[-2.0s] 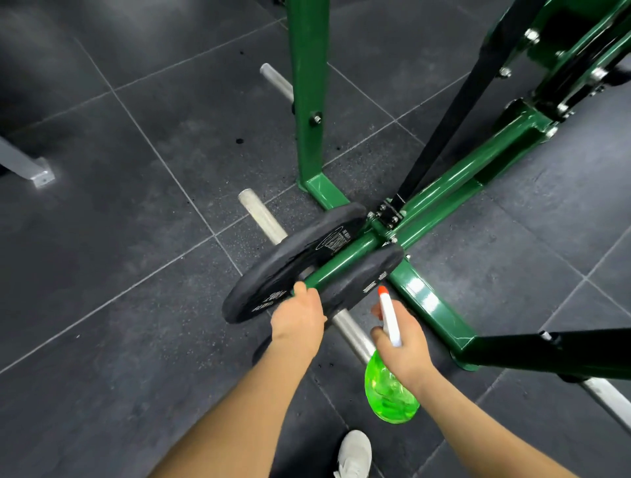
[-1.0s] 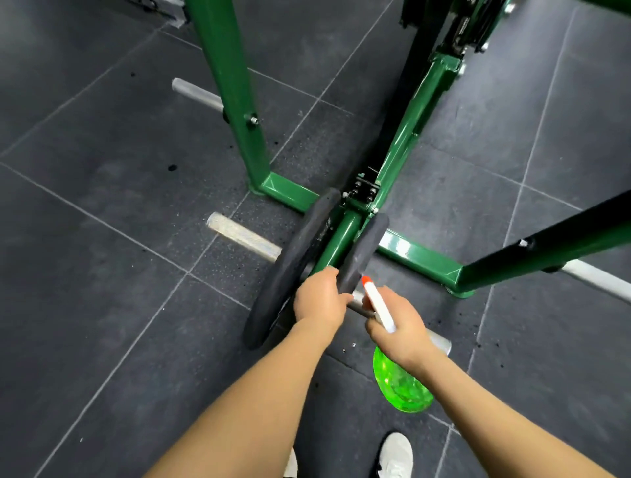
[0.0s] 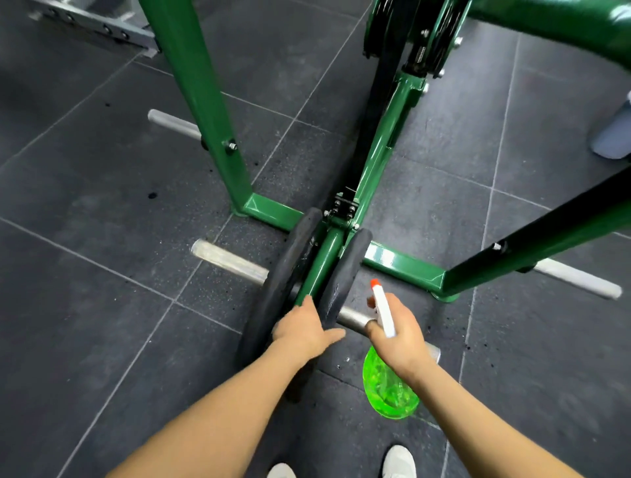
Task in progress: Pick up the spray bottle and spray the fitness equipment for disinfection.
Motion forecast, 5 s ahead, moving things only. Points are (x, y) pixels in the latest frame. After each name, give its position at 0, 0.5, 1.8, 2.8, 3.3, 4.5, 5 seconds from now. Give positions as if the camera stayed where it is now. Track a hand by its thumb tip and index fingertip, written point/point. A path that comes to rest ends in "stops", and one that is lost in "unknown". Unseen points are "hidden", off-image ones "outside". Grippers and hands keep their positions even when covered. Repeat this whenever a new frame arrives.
green spray bottle: (389, 370) (402, 368) (349, 314) outside outside (251, 428) (181, 381)
left hand: (342, 330)/(307, 301) (333, 317)/(319, 308) (271, 310)/(260, 305) (211, 357)/(238, 334) (205, 368)/(230, 345) (268, 326)/(257, 314) (190, 291)/(196, 270)
right hand: (369, 318)/(367, 301) (381, 312)/(380, 303) (331, 263)/(328, 259) (229, 425)/(230, 406) (207, 450)/(217, 440) (263, 368)/(263, 362) (207, 337)/(201, 330)

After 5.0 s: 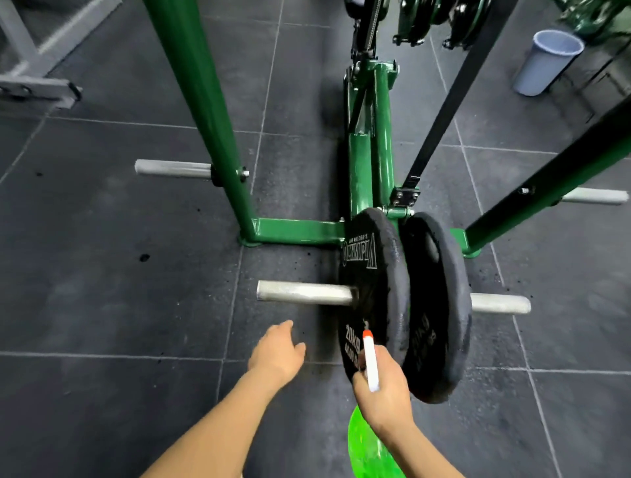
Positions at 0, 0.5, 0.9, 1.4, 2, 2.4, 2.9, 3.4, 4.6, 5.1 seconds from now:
green spray bottle: (373, 432) (295, 400) (295, 395) (326, 339) (219, 181) outside (212, 9) outside outside outside
left hand: (302, 337)/(288, 314) (246, 320)/(244, 303) (239, 317)/(240, 303) (216, 287)/(221, 275) (55, 33)/outside outside outside outside outside outside
right hand: (361, 375)/(361, 369) (280, 354)/(280, 347) (288, 349)/(291, 341) (308, 317)/(343, 293) (187, 107)/(196, 88) outside outside outside outside outside

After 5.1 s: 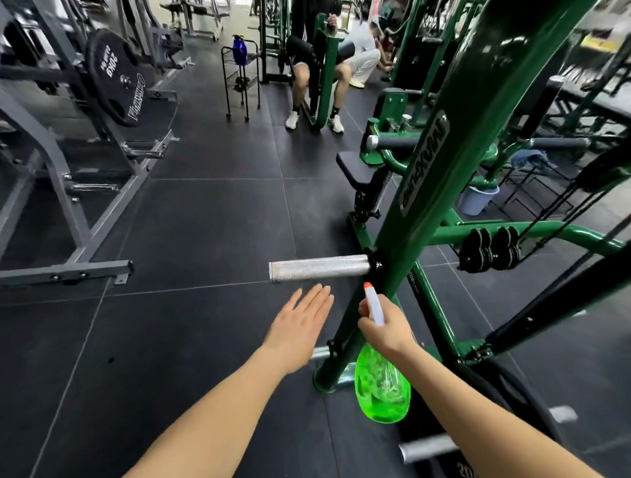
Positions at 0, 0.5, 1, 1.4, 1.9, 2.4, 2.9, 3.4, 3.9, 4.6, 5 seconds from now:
green spray bottle: (382, 373) (392, 444) (389, 438) (395, 425) (361, 432) (327, 434) (336, 428) (357, 377) (397, 363) (399, 359) (365, 367)
left hand: (310, 327)/(328, 288) (308, 399)/(320, 363) (328, 395)/(330, 366) (325, 393)/(324, 366) (304, 392)/(305, 365) (277, 392)/(276, 363) (275, 380)/(277, 352) (322, 309)/(337, 270) (312, 271)/(318, 261) (316, 272)/(317, 258) (311, 266)/(322, 260)
right hand: (361, 318)/(363, 315) (372, 401)/(372, 394) (372, 394)/(371, 394) (375, 387)/(374, 385) (348, 387)/(349, 385) (308, 400)/(313, 396) (324, 391)/(326, 387) (353, 346)/(352, 334) (390, 326)/(388, 317) (386, 322)/(381, 311) (361, 324)/(363, 320)

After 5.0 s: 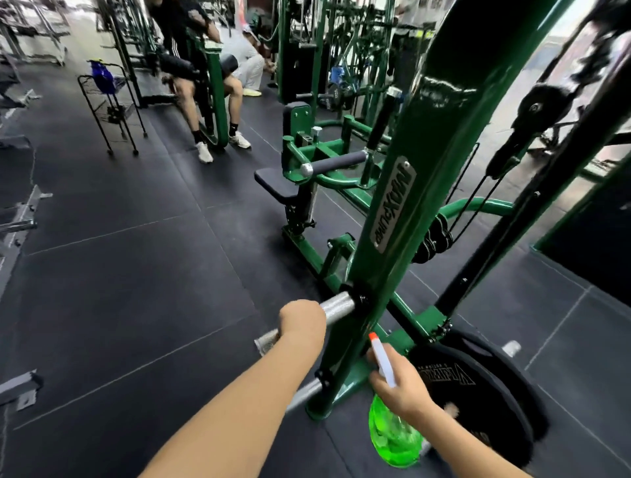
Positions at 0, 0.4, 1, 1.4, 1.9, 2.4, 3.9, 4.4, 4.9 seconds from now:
green spray bottle: (393, 416) outside outside outside outside outside outside outside outside
left hand: (299, 327)/(306, 314) (350, 402)/(376, 375) (408, 425)/(411, 406) (446, 458)/(443, 435) (487, 450)/(483, 428) (538, 445)/(526, 428) outside outside (622, 242)/(607, 244)
right hand: (373, 373)/(371, 365) (412, 431)/(412, 419) (533, 461)/(546, 460) (559, 463)/(563, 458) outside/(593, 476) outside outside outside outside

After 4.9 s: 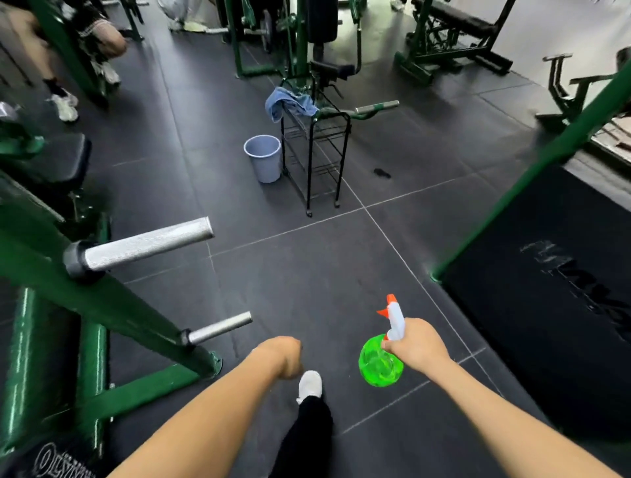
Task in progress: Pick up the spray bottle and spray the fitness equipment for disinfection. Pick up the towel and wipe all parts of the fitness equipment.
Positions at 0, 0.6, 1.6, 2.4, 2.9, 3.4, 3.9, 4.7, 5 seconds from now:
green spray bottle: (383, 353) (359, 201) (310, 103) (303, 105) (307, 114) (309, 113) (309, 113) (309, 113) hidden
blue towel: (290, 102) (290, 102) (290, 102) (290, 102) (290, 102) (288, 104) (285, 108) (207, 102) (153, 130)
left hand: (297, 364)/(292, 355) (291, 220)/(288, 206) (291, 120)/(283, 118) (261, 111)/(256, 112) (269, 107)/(265, 109) (262, 105)/(256, 107) (249, 109)/(243, 114) (201, 93)/(200, 94) (128, 88)/(138, 92)
right hand: (384, 341)/(379, 305) (362, 189)/(361, 180) (310, 91)/(313, 92) (301, 95)/(308, 97) (306, 103)/(316, 101) (283, 98)/(282, 92) (276, 94)/(277, 91) (177, 61)/(183, 61) (128, 77)/(138, 76)

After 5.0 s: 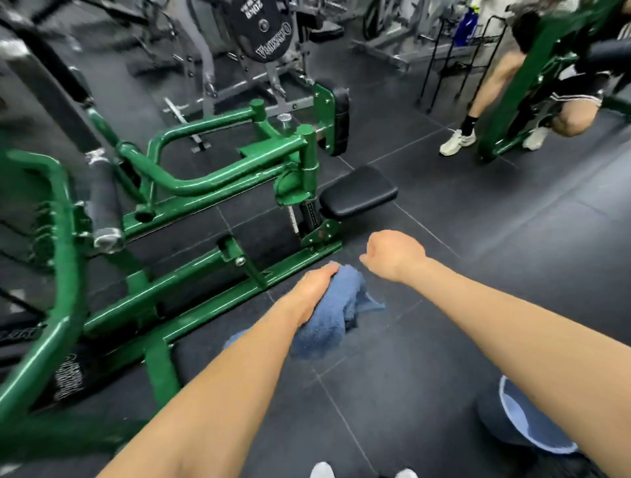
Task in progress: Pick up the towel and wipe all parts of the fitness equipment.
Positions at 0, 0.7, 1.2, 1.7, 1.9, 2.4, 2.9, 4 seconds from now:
blue towel: (328, 311) (273, 295) (279, 272) (290, 223) (284, 215) (270, 219) (270, 200) (272, 143)
left hand: (341, 267)/(348, 280) (241, 272)/(237, 281) (195, 286)/(199, 289) (181, 223)/(184, 211) (166, 230)/(170, 221) (160, 261)/(160, 254) (184, 232)/(187, 235) (227, 108)/(228, 109)
right hand: (364, 255)/(377, 263) (295, 235)/(296, 240) (311, 198)/(309, 199) (339, 162)/(313, 156) (332, 154)/(313, 157) (283, 135)/(284, 134) (288, 129)/(294, 126) (236, 73)/(228, 74)

